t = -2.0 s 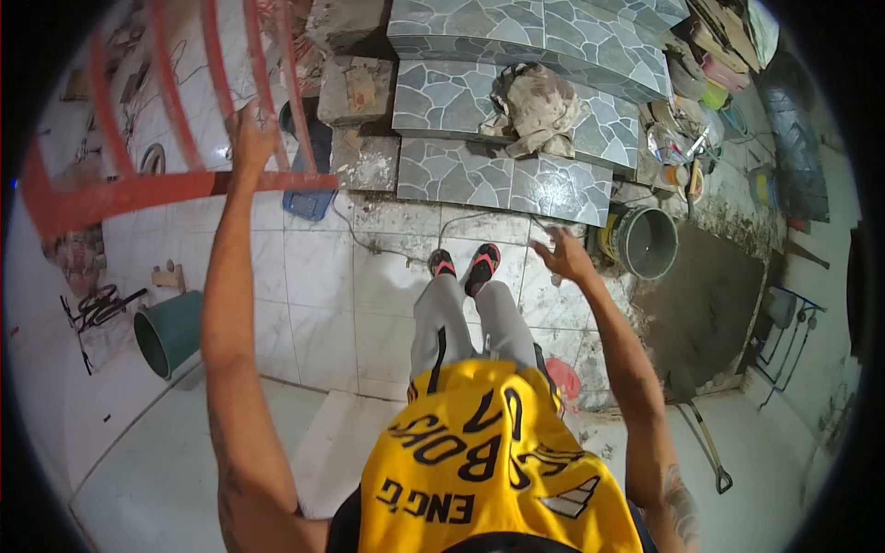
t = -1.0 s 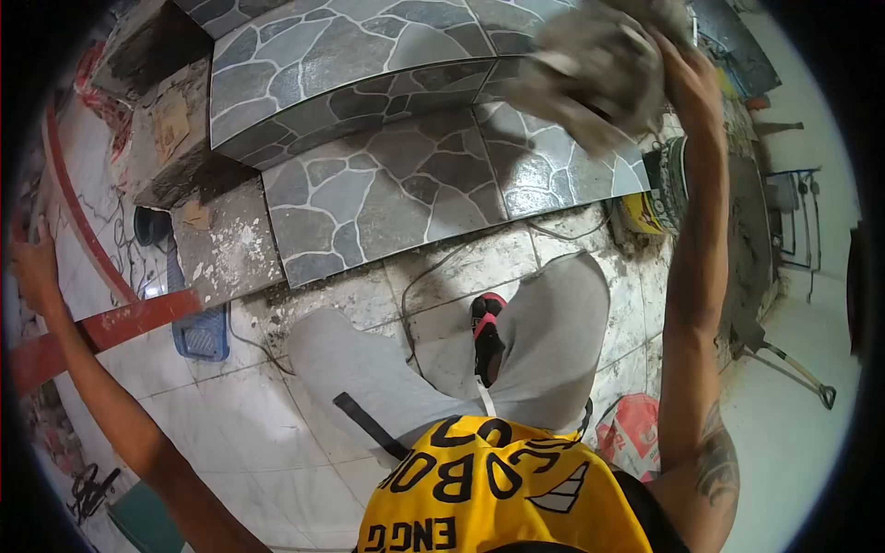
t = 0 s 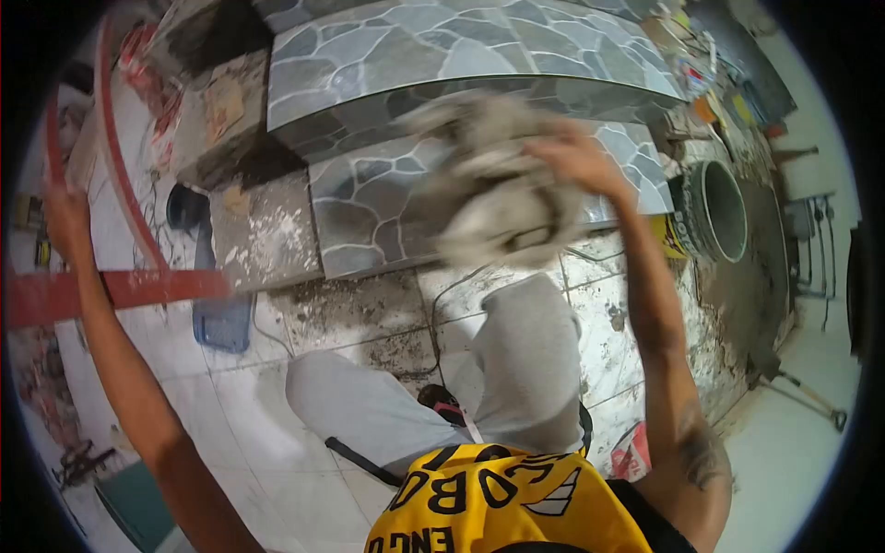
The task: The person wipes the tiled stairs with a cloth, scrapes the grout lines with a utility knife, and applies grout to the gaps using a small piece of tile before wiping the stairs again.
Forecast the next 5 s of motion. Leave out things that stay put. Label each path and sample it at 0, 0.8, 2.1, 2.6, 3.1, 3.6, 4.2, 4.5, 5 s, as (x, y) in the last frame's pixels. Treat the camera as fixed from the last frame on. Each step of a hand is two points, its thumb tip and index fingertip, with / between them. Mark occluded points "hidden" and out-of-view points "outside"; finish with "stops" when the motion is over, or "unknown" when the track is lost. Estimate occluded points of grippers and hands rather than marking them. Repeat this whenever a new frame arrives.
dirty beige cloth: (495, 182) (370, 224) (584, 191) (618, 205) (479, 254) (597, 218) (659, 193) (703, 87) (301, 64)
right hand: (522, 148)/(512, 140) (415, 180)/(405, 169) (535, 198)/(551, 192) (603, 211)/(615, 199) (486, 265)/(471, 233) (510, 205)/(552, 167) (668, 165)/(671, 166) (719, 54)/(723, 61) (258, 109)/(267, 81)

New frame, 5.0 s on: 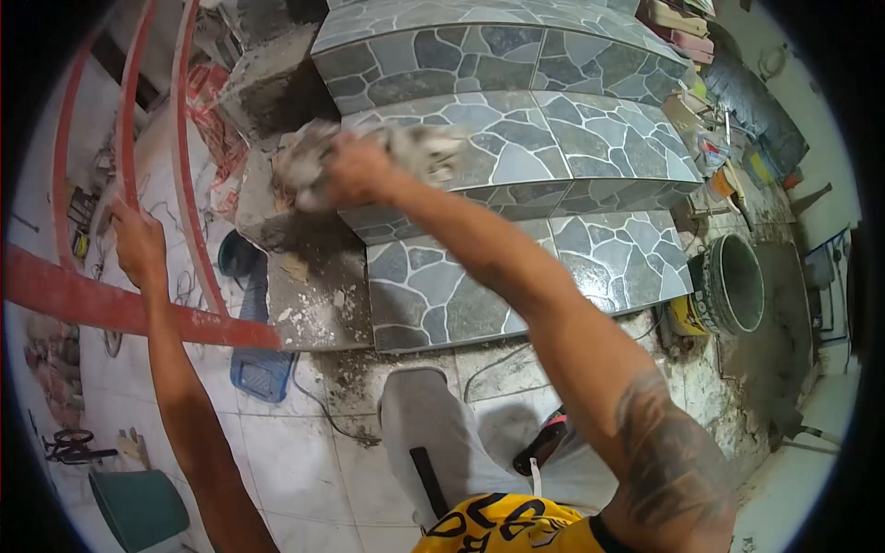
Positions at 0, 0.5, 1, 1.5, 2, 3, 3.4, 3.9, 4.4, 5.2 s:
dirty beige cloth: (371, 158) (659, 144) (595, 185) (617, 168) (623, 160) stops
left hand: (137, 207)/(118, 197) (137, 209)/(119, 199) (136, 203)/(109, 200) (499, 117)/(492, 114) (518, 99)/(509, 98) (519, 90)/(512, 90) (505, 90)/(496, 89) (512, 94)/(503, 88) stops
right hand: (330, 192)/(338, 166) (660, 137)/(670, 147) (606, 164)/(616, 155) (631, 128)/(641, 126) (636, 113)/(645, 114) stops

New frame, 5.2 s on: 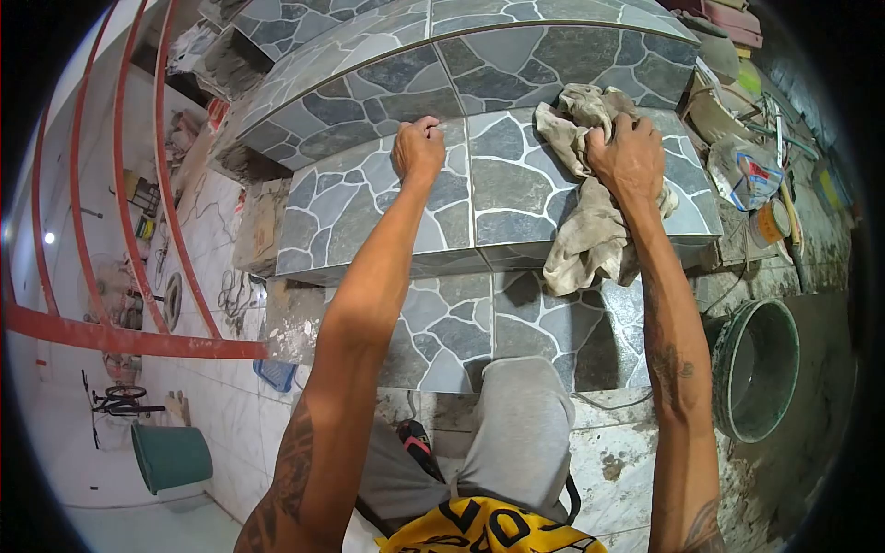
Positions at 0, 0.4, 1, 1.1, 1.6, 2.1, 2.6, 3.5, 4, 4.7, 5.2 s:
orange and black utility knife: hidden hidden hidden hidden hidden hidden hidden (820, 225) (794, 212) (570, 186) (525, 177)
left hand: (434, 131)/(435, 125) (441, 123)/(438, 124) (441, 121)/(432, 123) (442, 121)/(431, 122) (537, 181)/(520, 155) (555, 204)/(544, 168) (559, 196)/(559, 173) (555, 192)/(554, 170) (554, 196)/(550, 174) (520, 170)/(530, 164) (504, 163)/(525, 151)
right hand: (601, 131)/(624, 128) (599, 134)/(621, 123) (606, 138)/(630, 135) (608, 138)/(632, 136) (606, 130)/(630, 125) (773, 170)/(772, 168) (796, 232)/(796, 233) (818, 234)/(818, 245) (811, 218)/(778, 213) (610, 202)/(589, 181) (546, 191)/(541, 198)

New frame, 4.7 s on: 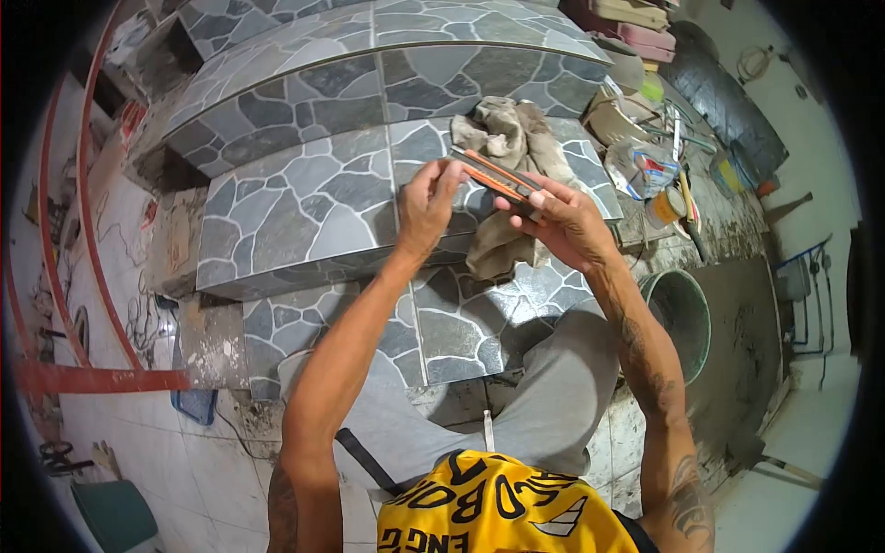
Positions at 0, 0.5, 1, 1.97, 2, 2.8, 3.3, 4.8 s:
orange and black utility knife: (498, 181) (457, 175) (454, 164) (395, 108) (396, 109) (398, 120) (412, 118) (402, 124)
left hand: (454, 168)/(458, 165) (444, 162)/(456, 153) (451, 189)/(434, 171) (456, 217)/(434, 195) (455, 216)/(433, 194) (459, 214)/(435, 196) (454, 213)/(438, 186) (457, 211)/(445, 183)
right hand: (537, 191)/(515, 176) (476, 187)/(468, 193) (464, 174)/(470, 190) (415, 106)/(371, 111) (416, 107)/(372, 112) (411, 128)/(381, 118) (425, 124)/(393, 113) (421, 128)/(387, 119)

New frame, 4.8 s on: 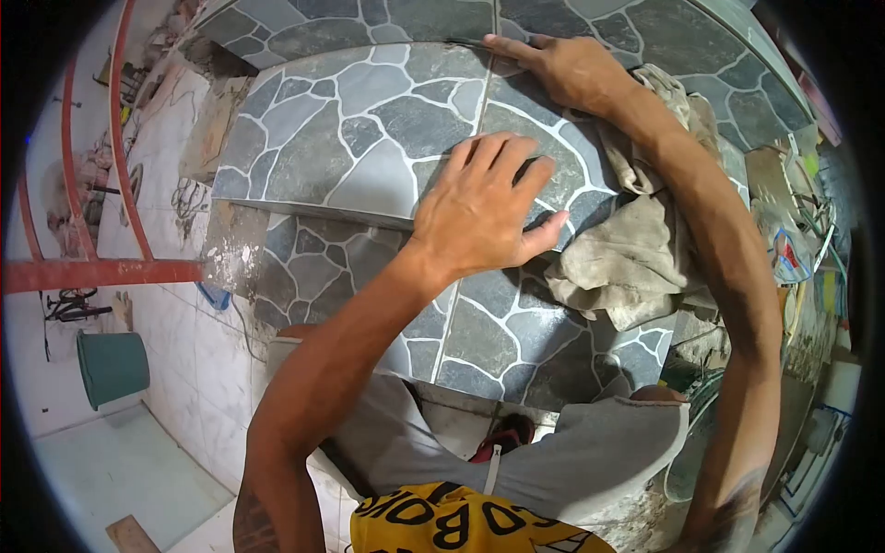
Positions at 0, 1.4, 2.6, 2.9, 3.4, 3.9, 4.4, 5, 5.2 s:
orange and black utility knife: (517, 53) (521, 51) (510, 40) (541, 44) (539, 44) (536, 48) (523, 45) (516, 40) (526, 42)
left hand: (553, 214)/(553, 166) (549, 217)/(539, 170) (547, 213)/(534, 167) stops
right hand: (544, 68)/(495, 39) (559, 68)/(496, 36) (550, 54)/(484, 29) (577, 58)/(511, 29) (568, 60)/(515, 29) (564, 68)/(511, 34) (533, 59)/(503, 33) (524, 50)/(496, 22) (539, 52)/(513, 24)

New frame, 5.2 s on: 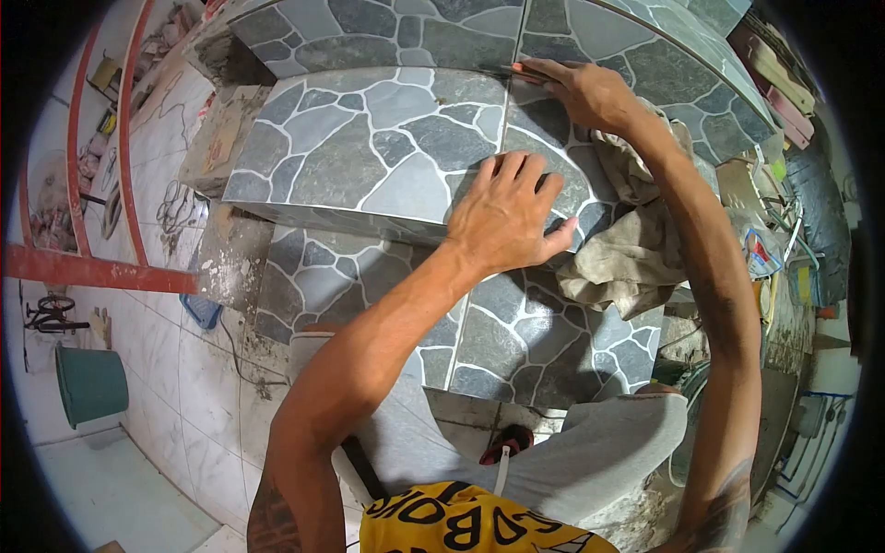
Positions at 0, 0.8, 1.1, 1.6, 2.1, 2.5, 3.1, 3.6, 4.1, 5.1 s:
dirty beige cloth: (633, 228) (633, 228) (633, 228) (633, 228) (633, 228) (633, 228) (633, 228) (663, 224) (618, 216) (523, 144)
orange and black utility knife: (542, 76) (559, 89) (555, 81) (509, 68) (572, 68) (582, 84) (637, 89) (722, 185) (726, 196) (720, 198)
left hand: (565, 223)/(553, 184) (565, 222)/(552, 184) (565, 223)/(555, 184) (564, 222)/(554, 185) (566, 223)/(558, 183) (565, 221)/(556, 183) (565, 222)/(558, 182) (668, 185)/(645, 134) (622, 138)/(631, 118) (652, 224)/(677, 177)
right hand: (552, 86)/(532, 60) (570, 100)/(553, 75) (570, 92)/(547, 65) (527, 62)/(491, 53) (601, 75)/(564, 52) (601, 86)/(563, 68) (649, 105)/(642, 76) (722, 188)/(718, 186) (732, 198)/(723, 198) (727, 196)/(716, 196)

